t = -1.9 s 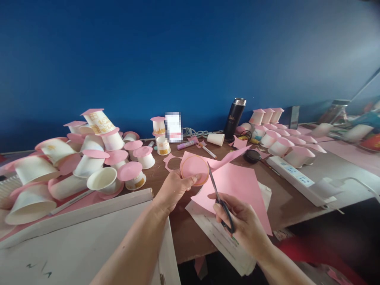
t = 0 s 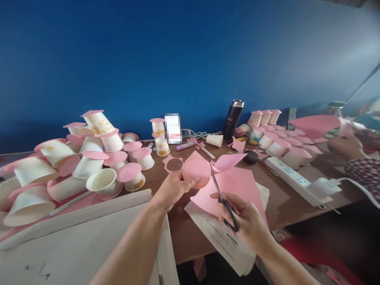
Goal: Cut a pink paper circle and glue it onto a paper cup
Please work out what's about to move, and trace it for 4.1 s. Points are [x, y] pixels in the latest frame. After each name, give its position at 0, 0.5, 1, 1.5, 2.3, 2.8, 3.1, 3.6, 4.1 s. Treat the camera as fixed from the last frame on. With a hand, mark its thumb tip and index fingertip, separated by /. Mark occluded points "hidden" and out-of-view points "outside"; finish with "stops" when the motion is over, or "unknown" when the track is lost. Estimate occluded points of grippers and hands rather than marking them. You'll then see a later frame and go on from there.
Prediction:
large pink paper sheet: [227, 162] [228, 165] [224, 163] [220, 162] [233, 186] [236, 189] [237, 189] [234, 185] [234, 186]
left hand: [201, 178]/[202, 178] [205, 183]/[203, 185] [203, 181]/[202, 183] [202, 179]/[202, 182] [205, 183]/[206, 184] [204, 181]/[202, 187] [203, 181]/[202, 185] [199, 177]/[197, 182] [198, 176]/[195, 182]

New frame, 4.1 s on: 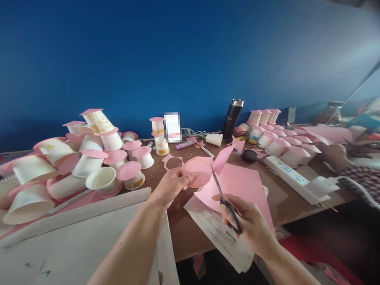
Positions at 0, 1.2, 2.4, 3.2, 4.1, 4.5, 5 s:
left hand: [198, 174]/[194, 180] [202, 177]/[206, 175] [197, 173]/[200, 170] [198, 172]/[199, 172] [200, 172]/[202, 173] [199, 172]/[198, 173] [197, 173]/[196, 176]
right hand: [220, 206]/[212, 198] [217, 206]/[210, 201] [218, 209]/[209, 203] [212, 204]/[207, 198] [213, 202]/[207, 197] [214, 203]/[208, 198] [215, 205]/[209, 200]

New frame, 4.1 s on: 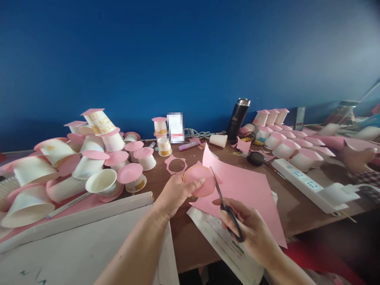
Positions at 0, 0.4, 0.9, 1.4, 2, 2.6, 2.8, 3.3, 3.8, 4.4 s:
black-handled scissors: [223, 205] [224, 207] [225, 208] [227, 208] [228, 209] [230, 204] [228, 207] [216, 191] [204, 169] [191, 164]
pink paper circle: [199, 180] [198, 180] [198, 179] [201, 184] [200, 183] [188, 168] [179, 162] [175, 161] [177, 161] [171, 160]
left hand: [206, 178]/[207, 178] [204, 178]/[203, 178] [202, 179]/[200, 181] [206, 185]/[207, 183] [205, 182]/[204, 184] [192, 169]/[191, 170] [184, 164]/[180, 164] [178, 162]/[174, 162] [180, 162]/[177, 164] [175, 160]/[172, 158]
right hand: [220, 211]/[213, 203] [221, 212]/[213, 205] [222, 215]/[214, 208] [224, 216]/[217, 209] [226, 217]/[218, 209] [227, 210]/[219, 204] [223, 213]/[216, 207] [211, 196]/[204, 190] [198, 171]/[193, 172] [184, 165]/[182, 163]

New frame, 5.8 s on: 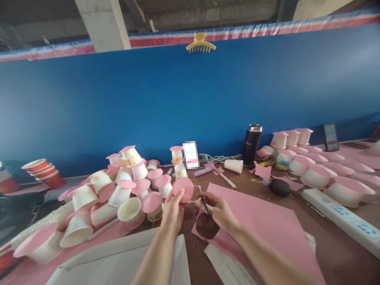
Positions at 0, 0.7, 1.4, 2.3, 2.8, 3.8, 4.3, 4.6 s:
right hand: [197, 203]/[196, 197] [199, 203]/[197, 198] [199, 205]/[196, 202] [198, 205]/[198, 208] [199, 206]/[198, 208] [199, 206]/[196, 203] stops

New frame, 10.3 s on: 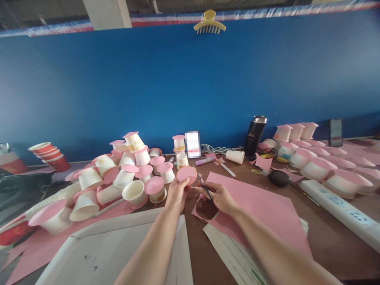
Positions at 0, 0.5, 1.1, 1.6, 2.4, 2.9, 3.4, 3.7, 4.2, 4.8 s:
right hand: [198, 189]/[196, 189] [198, 189]/[196, 188] [198, 189]/[200, 195] [198, 190]/[201, 196] [198, 188]/[199, 193] [198, 188]/[196, 189] [198, 189]/[197, 192] [198, 189]/[198, 193] [197, 190]/[197, 193] [197, 189]/[195, 189]

